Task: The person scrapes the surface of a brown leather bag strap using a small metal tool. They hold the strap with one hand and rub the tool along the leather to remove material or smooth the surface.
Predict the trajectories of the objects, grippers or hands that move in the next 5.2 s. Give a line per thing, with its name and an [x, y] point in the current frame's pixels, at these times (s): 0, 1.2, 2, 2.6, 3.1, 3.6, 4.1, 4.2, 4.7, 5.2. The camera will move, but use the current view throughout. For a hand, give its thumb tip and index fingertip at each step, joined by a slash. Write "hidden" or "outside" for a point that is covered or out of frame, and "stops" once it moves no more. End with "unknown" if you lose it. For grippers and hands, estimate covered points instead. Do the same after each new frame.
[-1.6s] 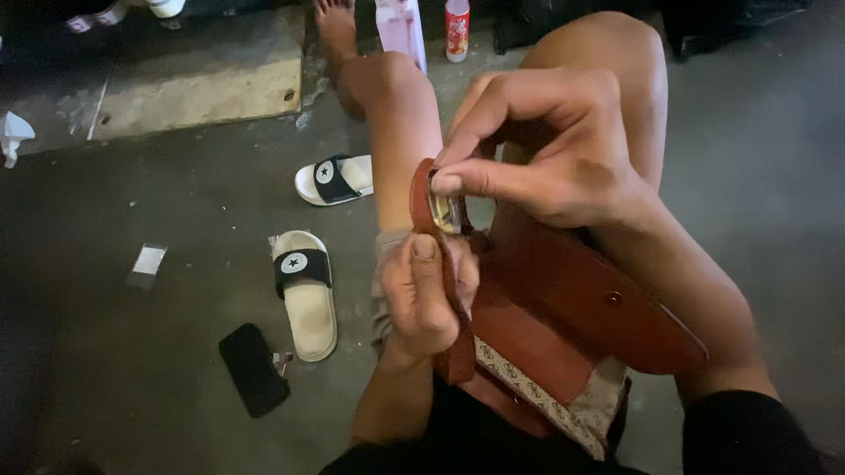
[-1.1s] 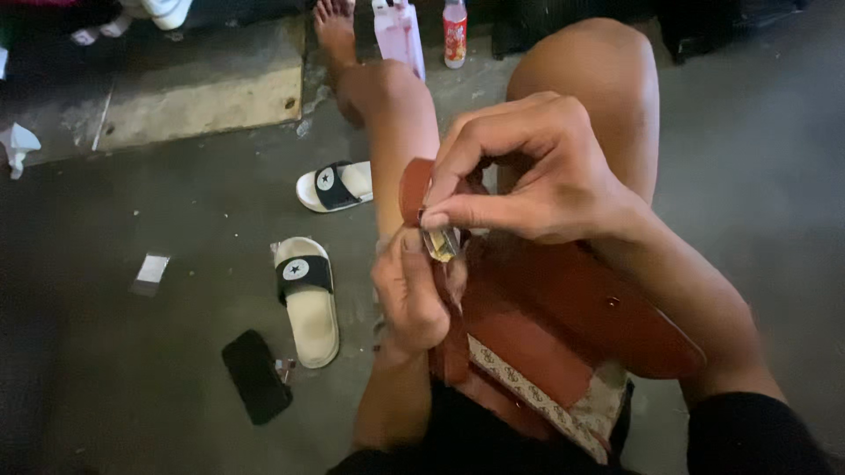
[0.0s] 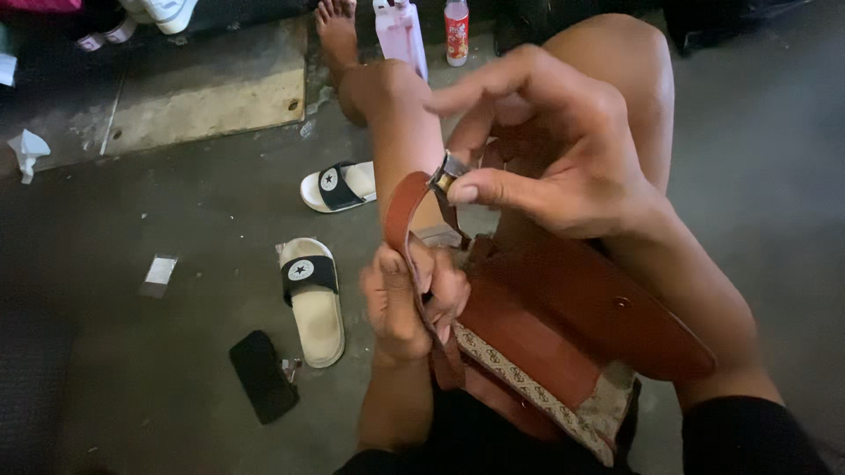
brown leather bag with strap: [544, 329] [550, 330] [547, 332] [545, 335] [544, 331] [546, 334] [550, 332] [552, 333] [529, 329] [568, 291]
small metal razor blade: [449, 175] [437, 215] [437, 243] [429, 236] [432, 251] [424, 215] [454, 174] [478, 187] [545, 246] [490, 308]
left hand: [388, 256]/[428, 286] [417, 243]/[436, 295] [415, 237]/[458, 257] [411, 235]/[437, 267] [412, 240]/[457, 229] [401, 232]/[431, 277] [388, 235]/[423, 282] [392, 241]/[427, 275] [422, 252]/[426, 289] [447, 257]/[447, 301]
right hand: [451, 201]/[442, 101] [436, 211]/[441, 176] [419, 228]/[419, 201] [410, 210]/[424, 209] [423, 230]/[412, 224] [424, 196]/[425, 182] [464, 150]/[470, 122] [479, 160]/[478, 138] [532, 260]/[518, 211] [482, 321]/[507, 290]

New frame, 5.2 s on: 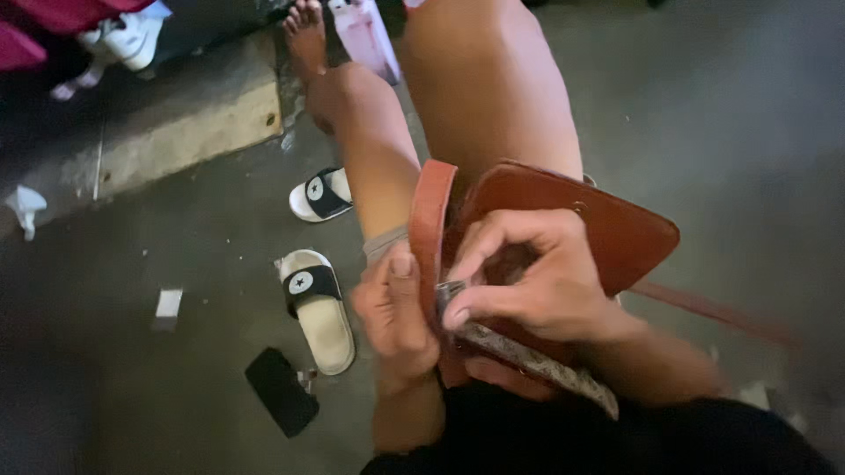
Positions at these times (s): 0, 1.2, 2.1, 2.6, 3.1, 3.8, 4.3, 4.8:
brown leather bag with strap: [528, 270] [533, 300] [530, 298] [521, 289] [518, 298] [535, 305] [529, 305] [522, 306]
small metal razor blade: [450, 302] [471, 239] [451, 256] [464, 219] [459, 243] [463, 274] [464, 250] [446, 253]
left hand: [401, 259]/[414, 301] [438, 225]/[472, 265] [410, 209]/[427, 258] [410, 211]/[431, 264] [421, 229]/[432, 275] [415, 238]/[438, 242] [441, 241]/[457, 219] [426, 235]/[455, 205]
right hand: [444, 317]/[465, 281] [466, 232]/[485, 218] [441, 247]/[463, 236] [461, 209]/[481, 203] [453, 228]/[477, 225] [463, 286]/[484, 255] [465, 240]/[485, 231] [439, 235]/[458, 237]

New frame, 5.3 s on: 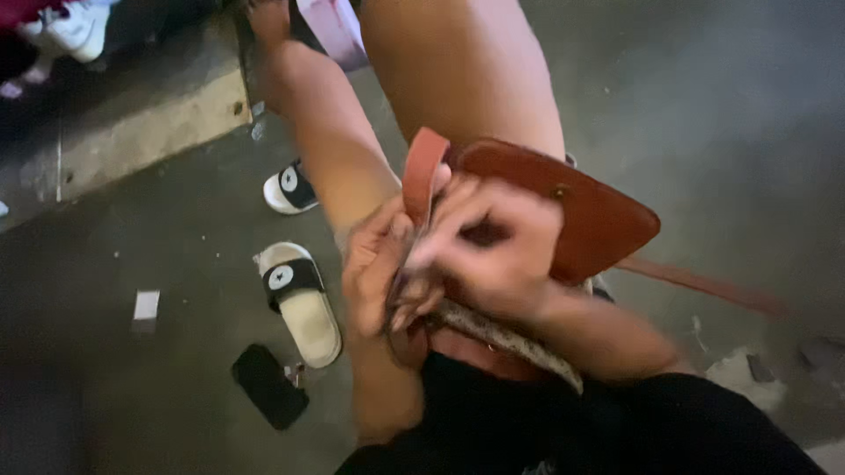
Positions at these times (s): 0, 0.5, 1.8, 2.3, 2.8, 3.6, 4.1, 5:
brown leather bag with strap: [508, 270] [507, 274] [505, 269] [489, 277] [510, 262] [511, 257] [490, 271] [486, 266]
small metal razor blade: [408, 268] [419, 252] [409, 262] [434, 228] [394, 291] [405, 273] [515, 190] [502, 197]
left hand: [399, 220]/[438, 185] [407, 219]/[436, 168] [409, 229]/[439, 191] [412, 221]/[450, 176] [408, 225]/[444, 184] [404, 228]/[451, 191] [397, 240]/[436, 198] [379, 250]/[432, 214]
right hand: [402, 242]/[429, 249] [421, 213]/[448, 230] [407, 235]/[434, 244] [435, 202]/[472, 215] [394, 265]/[420, 275] [396, 277]/[433, 273] [536, 186]/[558, 192] [512, 190]/[540, 196]

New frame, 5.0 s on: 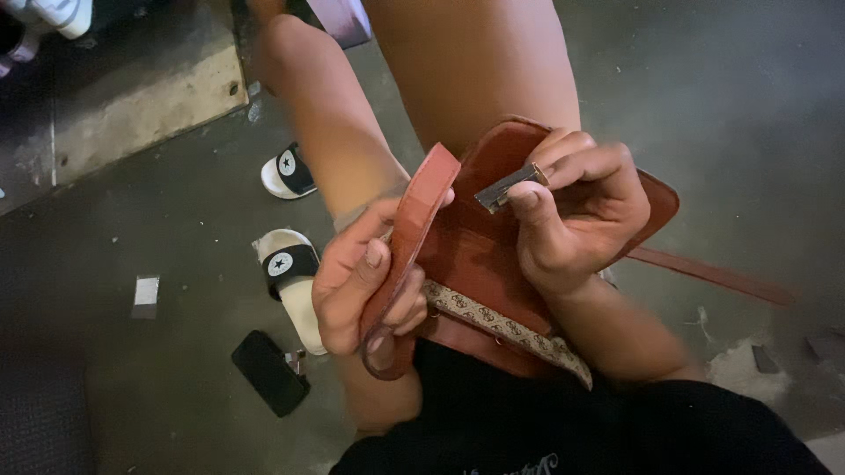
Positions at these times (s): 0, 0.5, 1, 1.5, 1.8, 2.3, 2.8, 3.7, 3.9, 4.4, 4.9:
brown leather bag with strap: [491, 261] [490, 264] [510, 256] [508, 257] [509, 258] [503, 256] [502, 257] [492, 254] [494, 253] [488, 259] [490, 243]
small metal razor blade: [510, 189] [505, 193] [420, 301] [409, 307] [407, 303] [419, 254] [393, 298] [385, 309] [391, 307] [448, 265] [404, 351]
left hand: [378, 244]/[434, 205] [399, 246]/[422, 239] [394, 250]/[416, 243] [388, 235]/[430, 188] [394, 237]/[433, 191] [400, 234]/[437, 188] [397, 220]/[436, 179] [383, 219]/[417, 170] [386, 228]/[417, 176] [329, 212]/[373, 256] [293, 204]/[336, 260]
right hand: [521, 181]/[550, 187] [513, 186]/[547, 191] [415, 319]/[447, 284] [403, 322]/[432, 293] [400, 317]/[427, 286] [421, 246]/[447, 240] [386, 296]/[418, 284] [375, 305]/[406, 296] [380, 307]/[409, 289] [456, 257]/[487, 244] [402, 372]/[419, 339]

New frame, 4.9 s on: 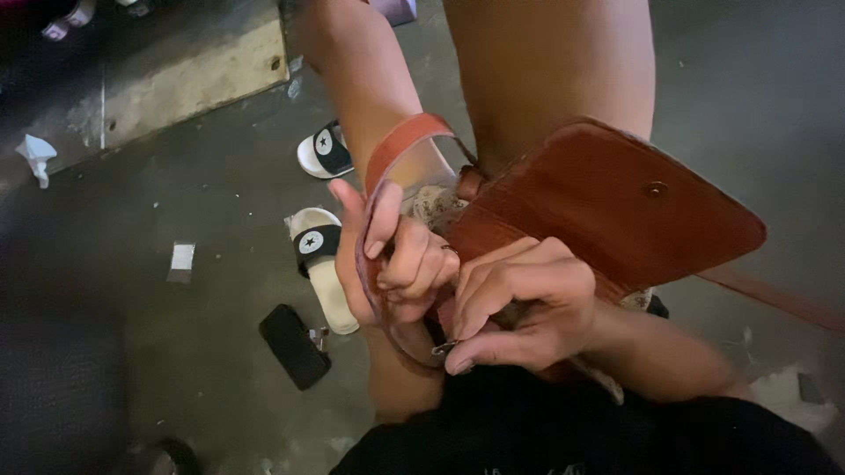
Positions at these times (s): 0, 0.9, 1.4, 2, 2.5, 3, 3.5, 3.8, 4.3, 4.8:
brown leather bag with strap: [541, 244] [535, 262] [544, 261] [539, 267] [529, 278] [530, 274] [527, 279] [527, 210] [553, 255] [552, 252]
small metal razor blade: [446, 350] [487, 262] [481, 219] [483, 225] [489, 236] [441, 162] [371, 171] [403, 194] [555, 62] [617, 77]
left hand: [340, 188]/[379, 249] [382, 203]/[376, 271] [386, 223]/[400, 259] [390, 213]/[398, 251] [398, 213]/[409, 244] [422, 225]/[423, 288] [378, 282]/[407, 323] [415, 322]/[479, 322] [434, 215]/[442, 244] [454, 216]/[453, 255]
right hand: [443, 371]/[462, 339] [484, 242]/[502, 226] [476, 229]/[491, 194] [481, 231]/[502, 213] [490, 239]/[501, 225] [444, 172]/[437, 157] [362, 173]/[382, 146] [361, 142]/[407, 136] [570, 43]/[583, 49] [627, 62]/[653, 72]

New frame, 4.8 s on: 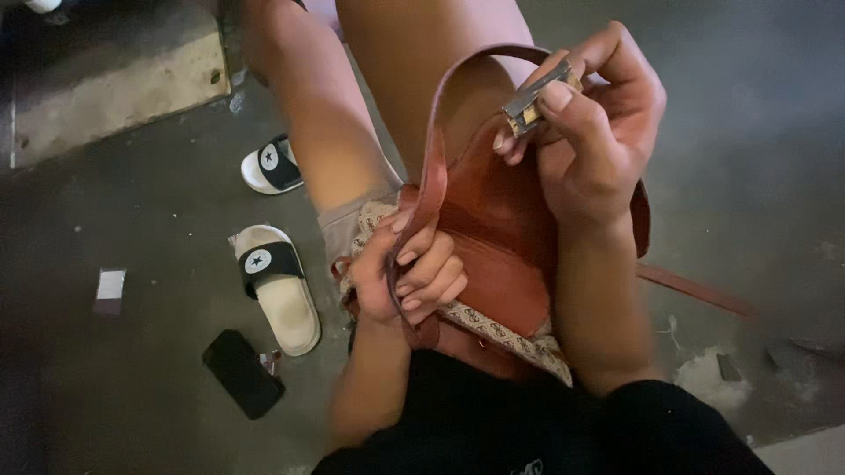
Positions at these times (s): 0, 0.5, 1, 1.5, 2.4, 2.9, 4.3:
small metal razor blade: [539, 98] [531, 101] [501, 161] [424, 276] [425, 274] [425, 250] [448, 273]
left hand: [402, 227]/[403, 265] [414, 229]/[412, 266] [421, 215]/[428, 240] [412, 204]/[437, 205] [430, 205]/[443, 218] [427, 202]/[442, 210] [419, 210]/[434, 229]
right hand: [545, 85]/[568, 94] [537, 88]/[558, 100] [505, 152]/[531, 147] [421, 275]/[436, 258] [423, 268]/[439, 265] [429, 226]/[457, 231] [444, 288]/[460, 249]

